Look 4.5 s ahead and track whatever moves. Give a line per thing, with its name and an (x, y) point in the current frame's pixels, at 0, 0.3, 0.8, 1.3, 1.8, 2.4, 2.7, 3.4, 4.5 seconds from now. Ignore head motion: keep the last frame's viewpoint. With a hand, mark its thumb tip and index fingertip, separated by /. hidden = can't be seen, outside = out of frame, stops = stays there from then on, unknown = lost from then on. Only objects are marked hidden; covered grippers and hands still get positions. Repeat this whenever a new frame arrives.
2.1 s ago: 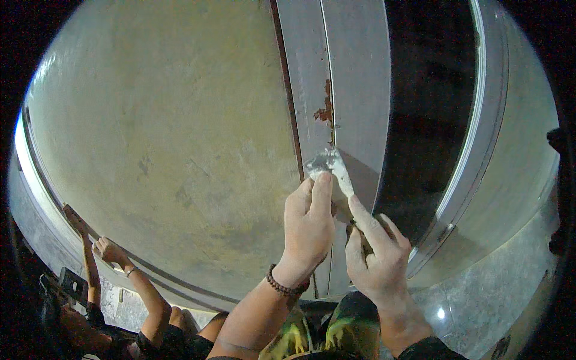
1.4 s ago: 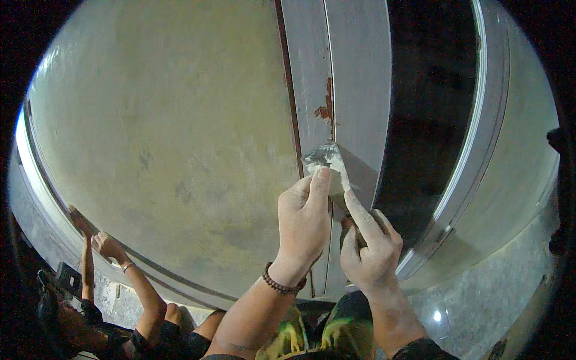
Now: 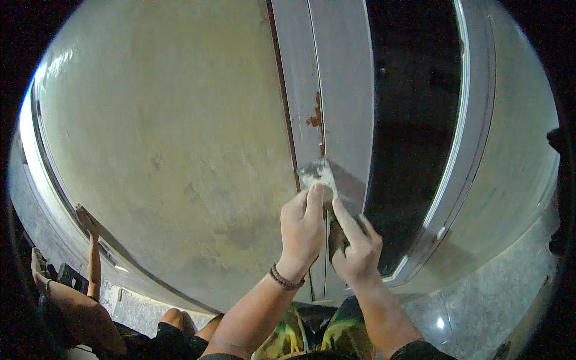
metal putty knife: (329, 192) (335, 186) (369, 242) (354, 178) (340, 141) (341, 141) (365, 141) (384, 115) (407, 134)
left hand: (316, 178)/(326, 191) (322, 177)/(329, 189) (318, 157)/(309, 111) (319, 196)/(324, 161) (317, 160)/(326, 132) (318, 163)/(320, 135) (340, 160)/(348, 131) (358, 133)/(366, 105) (385, 143)/(400, 118)
right hand: (337, 224)/(339, 191) (344, 221)/(344, 190) (372, 266)/(374, 245) (366, 223)/(366, 187) (355, 184)/(349, 150) (359, 189)/(352, 153) (381, 190)/(377, 150) (405, 164)/(398, 124) (417, 179)/(416, 137)

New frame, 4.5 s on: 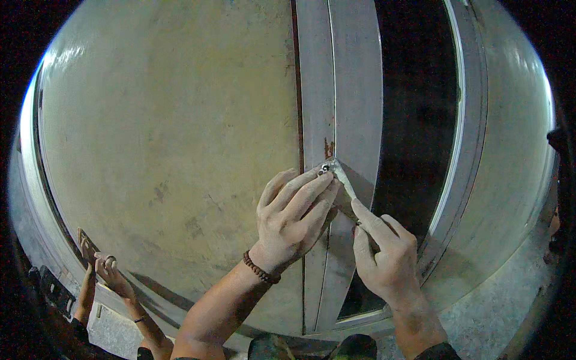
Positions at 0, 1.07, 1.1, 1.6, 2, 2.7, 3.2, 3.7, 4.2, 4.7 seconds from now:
metal putty knife: (349, 193) (328, 182) (326, 184) (317, 181) (302, 184) (306, 160) (299, 186) (313, 162) (257, 146) (255, 153)
left hand: (332, 199)/(342, 181) (308, 191)/(313, 173) (308, 192)/(313, 174) (292, 187)/(301, 170) (289, 191)/(296, 175) (288, 177)/(294, 155) (289, 191)/(299, 169) (294, 180)/(299, 159) (246, 161)/(249, 137) (247, 168)/(246, 143)
right hand: (358, 226)/(355, 195) (337, 219)/(334, 186) (336, 220)/(333, 187) (323, 219)/(321, 185) (310, 223)/(309, 192) (315, 213)/(314, 177) (310, 220)/(310, 185) (321, 209)/(320, 174) (265, 185)/(263, 151) (268, 188)/(262, 155)

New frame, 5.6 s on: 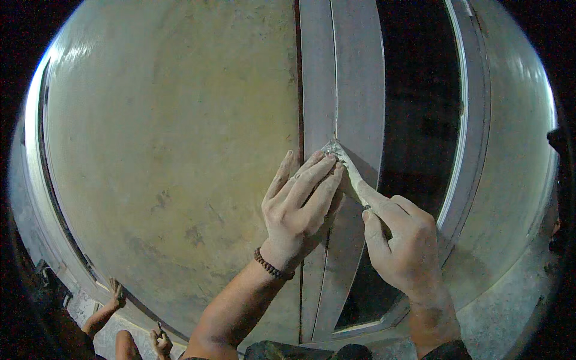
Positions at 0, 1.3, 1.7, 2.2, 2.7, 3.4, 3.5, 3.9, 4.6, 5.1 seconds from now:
metal putty knife: (356, 180) (359, 183) (354, 179) (349, 162) (374, 249) (392, 224) (387, 228) (407, 213) (409, 216) (397, 213)
left hand: (333, 195)/(343, 170) (336, 190)/(346, 166) (334, 189)/(342, 167) (328, 180)/(336, 156) (315, 241)/(325, 211) (345, 232)/(361, 212) (356, 236)/(371, 217) (387, 231)/(396, 209) (393, 227)/(402, 206) (379, 225)/(385, 206)
right hand: (369, 217)/(364, 182) (378, 212)/(370, 184) (371, 212)/(363, 182) (366, 205)/(360, 174) (381, 273)/(381, 252) (398, 253)/(395, 227) (397, 258)/(396, 232) (410, 252)/(410, 224) (413, 251)/(414, 220) (401, 252)/(401, 221)

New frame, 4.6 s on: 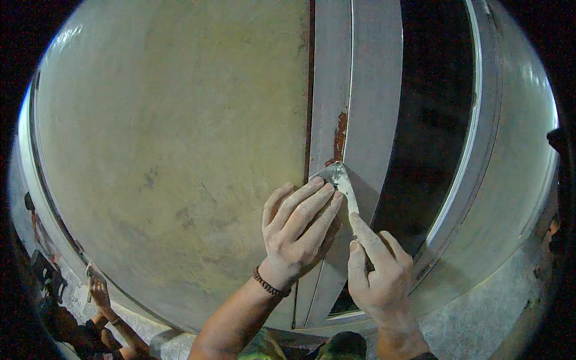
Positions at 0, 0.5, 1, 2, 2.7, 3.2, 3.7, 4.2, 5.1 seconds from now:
metal putty knife: (351, 203) (336, 199) (329, 187) (312, 180) (385, 179) (402, 165) (350, 278) (321, 334) (349, 329)
left hand: (335, 213)/(342, 192) (318, 210)/(322, 191) (315, 202)/(318, 183) (296, 196)/(299, 173) (363, 188)/(373, 166) (383, 170)/(391, 147) (334, 295)/(345, 282) (302, 321)/(305, 301) (329, 335)/(325, 329)
right hand: (355, 241)/(355, 208) (340, 240)/(339, 208) (339, 233)/(336, 200) (321, 224)/(317, 191) (391, 217)/(390, 184) (412, 199)/(408, 166) (356, 309)/(356, 291) (319, 348)/(325, 335) (348, 343)/(349, 341)

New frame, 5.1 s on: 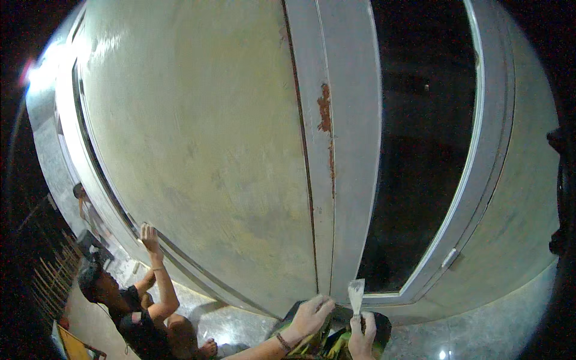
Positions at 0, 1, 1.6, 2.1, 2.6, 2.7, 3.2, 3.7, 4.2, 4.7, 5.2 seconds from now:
metal putty knife: (356, 304) (309, 201) (316, 192) (319, 191) (312, 181) (313, 182) (314, 188) (315, 182) (314, 174) (312, 183) (313, 171)
left hand: (331, 302)/(330, 298) (295, 236)/(310, 224) (303, 224)/(322, 230) (315, 228)/(330, 230) (304, 214)/(324, 227) (304, 214)/(326, 227) (303, 217)/(324, 234) (308, 220)/(325, 223) (300, 209)/(322, 227) (303, 216)/(322, 226) (298, 206)/(317, 223)
right hand: (352, 319)/(354, 317) (315, 180)/(299, 182) (319, 168)/(306, 175) (323, 162)/(310, 173) (315, 155)/(303, 165) (316, 155)/(304, 165) (317, 162)/(306, 171) (319, 155)/(309, 167) (319, 150)/(309, 164) (318, 153)/(307, 167) (318, 147)/(310, 157)

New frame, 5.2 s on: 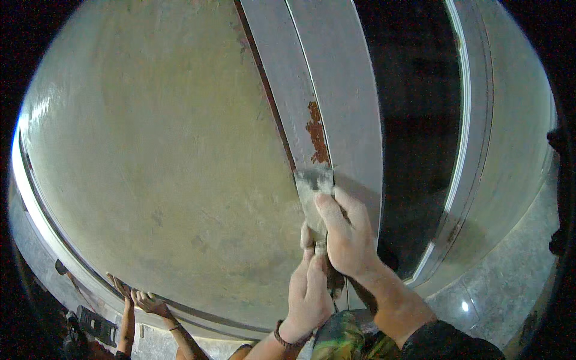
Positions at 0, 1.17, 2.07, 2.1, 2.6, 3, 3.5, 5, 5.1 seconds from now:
metal putty knife: (318, 220) (301, 236) (377, 307) (375, 310) (371, 300) (343, 272) (337, 245) (328, 245) (331, 250)
left hand: (313, 257)/(333, 263) (298, 266)/(317, 259) (300, 245)/(285, 210) (298, 236)/(282, 199) (324, 302)/(328, 284) (314, 270)/(328, 266) (312, 238)/(332, 239) (303, 241)/(322, 247) (306, 242)/(322, 249)
right hand: (321, 200)/(312, 210) (300, 212)/(291, 221) (378, 317)/(373, 315) (378, 318)/(373, 317) (373, 314)/(369, 313) (355, 292)/(355, 274) (357, 262)/(350, 245) (350, 264)/(346, 250) (346, 268)/(343, 254)

